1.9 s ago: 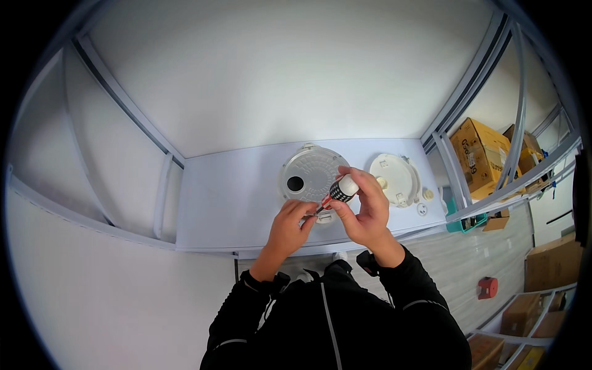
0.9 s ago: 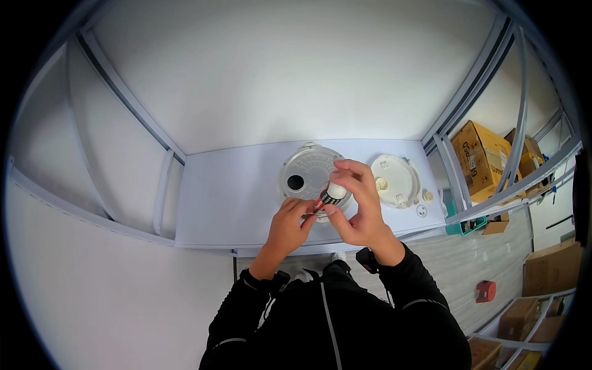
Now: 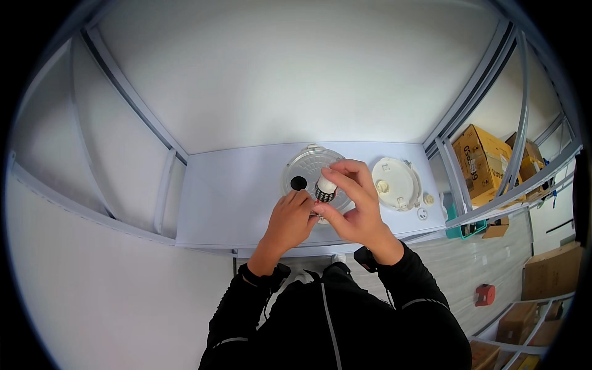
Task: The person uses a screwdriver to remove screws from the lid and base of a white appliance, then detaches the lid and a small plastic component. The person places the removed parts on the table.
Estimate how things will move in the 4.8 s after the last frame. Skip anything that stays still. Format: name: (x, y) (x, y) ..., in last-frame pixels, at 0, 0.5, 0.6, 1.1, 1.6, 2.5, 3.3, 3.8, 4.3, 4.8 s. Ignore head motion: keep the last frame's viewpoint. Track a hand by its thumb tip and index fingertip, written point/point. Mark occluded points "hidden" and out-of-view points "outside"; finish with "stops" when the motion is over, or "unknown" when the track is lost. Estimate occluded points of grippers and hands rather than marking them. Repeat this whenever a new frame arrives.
right hand: (323, 202)/(325, 169) (323, 199)/(320, 172) (319, 203)/(317, 174) (319, 202)/(317, 172) (323, 197)/(324, 169) (319, 199)/(323, 162) (325, 193)/(326, 153) (325, 191)/(322, 154) (319, 195)/(319, 157) (322, 192)/(323, 152)

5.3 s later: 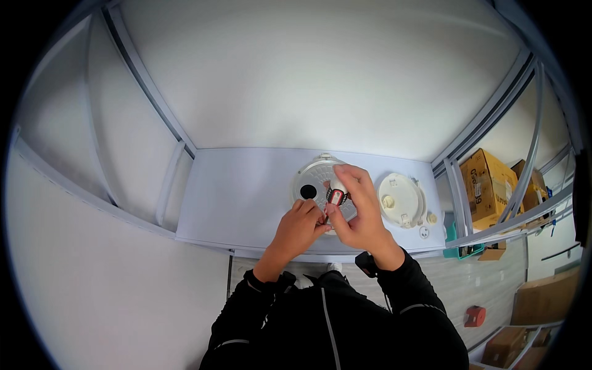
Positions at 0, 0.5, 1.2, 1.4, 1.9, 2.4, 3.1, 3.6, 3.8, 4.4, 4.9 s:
screwdriver with stars-and-stripes handle: (336, 196) (338, 199) (342, 200) (347, 200) (371, 193) (375, 198) (363, 210) (357, 213) (356, 213) (345, 209) (342, 212)
left hand: (327, 228)/(319, 220) (328, 228)/(319, 223) (328, 229)/(317, 223) (329, 228)/(318, 222) (320, 227)/(313, 205) (325, 228)/(309, 217) (326, 232)/(322, 224) stops
right hand: (325, 207)/(335, 168) (330, 207)/(333, 171) (338, 208)/(333, 173) (339, 205)/(346, 169) (365, 196)/(382, 166) (370, 200)/(390, 174) (356, 214)/(368, 188) (348, 217)/(360, 189) (347, 218)/(355, 191) (336, 219)/(340, 192) (336, 220)/(340, 189)

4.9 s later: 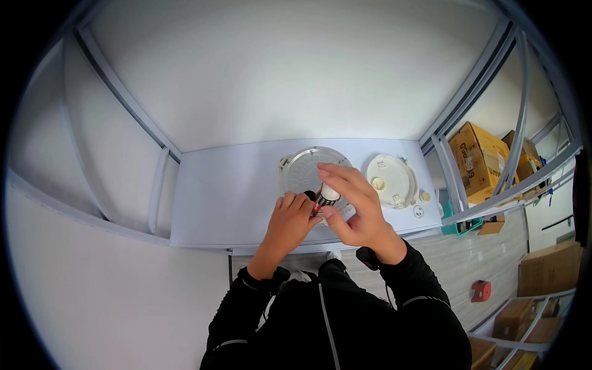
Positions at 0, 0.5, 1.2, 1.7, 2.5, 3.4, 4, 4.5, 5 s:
screwdriver with stars-and-stripes handle: (326, 198) (325, 198) (327, 199) (327, 199) (318, 193) (325, 190) (329, 188) (340, 186) (328, 189)
right hand: (322, 207)/(321, 174) (316, 205)/(318, 168) (323, 202)/(325, 172) (323, 207)/(323, 179) (319, 200)/(315, 175) (319, 199)/(330, 168) (320, 196)/(330, 165) (330, 187)/(342, 152) (323, 189)/(328, 153)

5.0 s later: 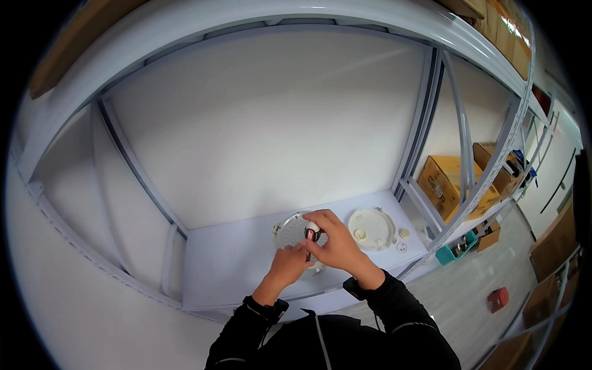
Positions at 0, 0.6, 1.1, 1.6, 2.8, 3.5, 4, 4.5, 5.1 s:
right hand: (308, 236)/(307, 209) (306, 241)/(307, 213) (309, 237)/(310, 212) (309, 240)/(304, 216) (313, 251)/(304, 228) (312, 252)/(308, 227) (313, 247)/(311, 221) (313, 247)/(311, 219) (314, 241)/(312, 215)

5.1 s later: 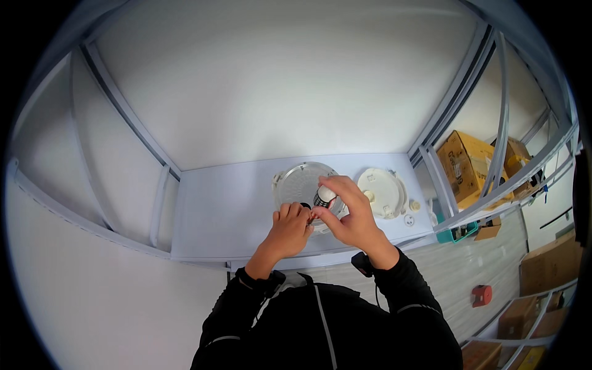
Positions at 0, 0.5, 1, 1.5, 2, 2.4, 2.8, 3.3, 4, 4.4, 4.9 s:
screwdriver with stars-and-stripes handle: (324, 199) (335, 190) (360, 181) (354, 178) (348, 182) (330, 195) (326, 197) (326, 198) (319, 201) (320, 200) (315, 195)
left hand: (309, 228)/(308, 217) (315, 224)/(314, 214) (315, 228)/(315, 216) (303, 230)/(294, 212) (332, 227)/(314, 220) (309, 229)/(303, 223) (310, 229)/(305, 224) (310, 229)/(304, 225) (309, 226)/(306, 217) stops
right hand: (319, 208)/(321, 178) (329, 197)/(337, 165) (354, 184)/(371, 157) (342, 186)/(365, 152) (336, 191)/(350, 161) (324, 210)/(328, 176) (319, 210)/(323, 177) (316, 213)/(323, 181) (320, 208)/(312, 180) (317, 208)/(316, 179) (315, 205)/(313, 179)

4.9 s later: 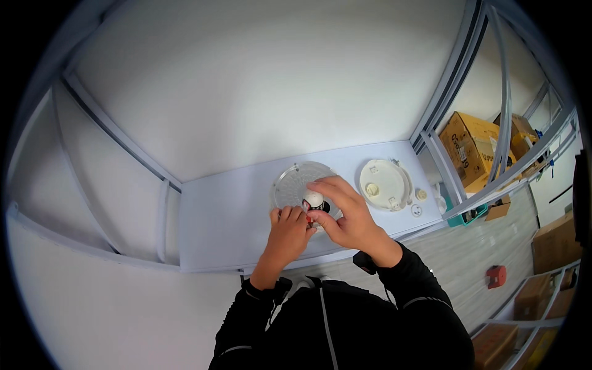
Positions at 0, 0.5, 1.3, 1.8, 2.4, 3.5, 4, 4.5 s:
screwdriver with stars-and-stripes handle: (312, 203) (311, 205) (309, 212) (312, 209) (314, 208) (314, 199) (322, 189) (362, 186)
right hand: (313, 213)/(308, 187) (313, 215)/(306, 191) (304, 224)/(300, 199) (306, 220)/(303, 192) (311, 221)/(303, 192) (308, 211)/(307, 176) (314, 198)/(323, 163) (354, 190)/(351, 166)

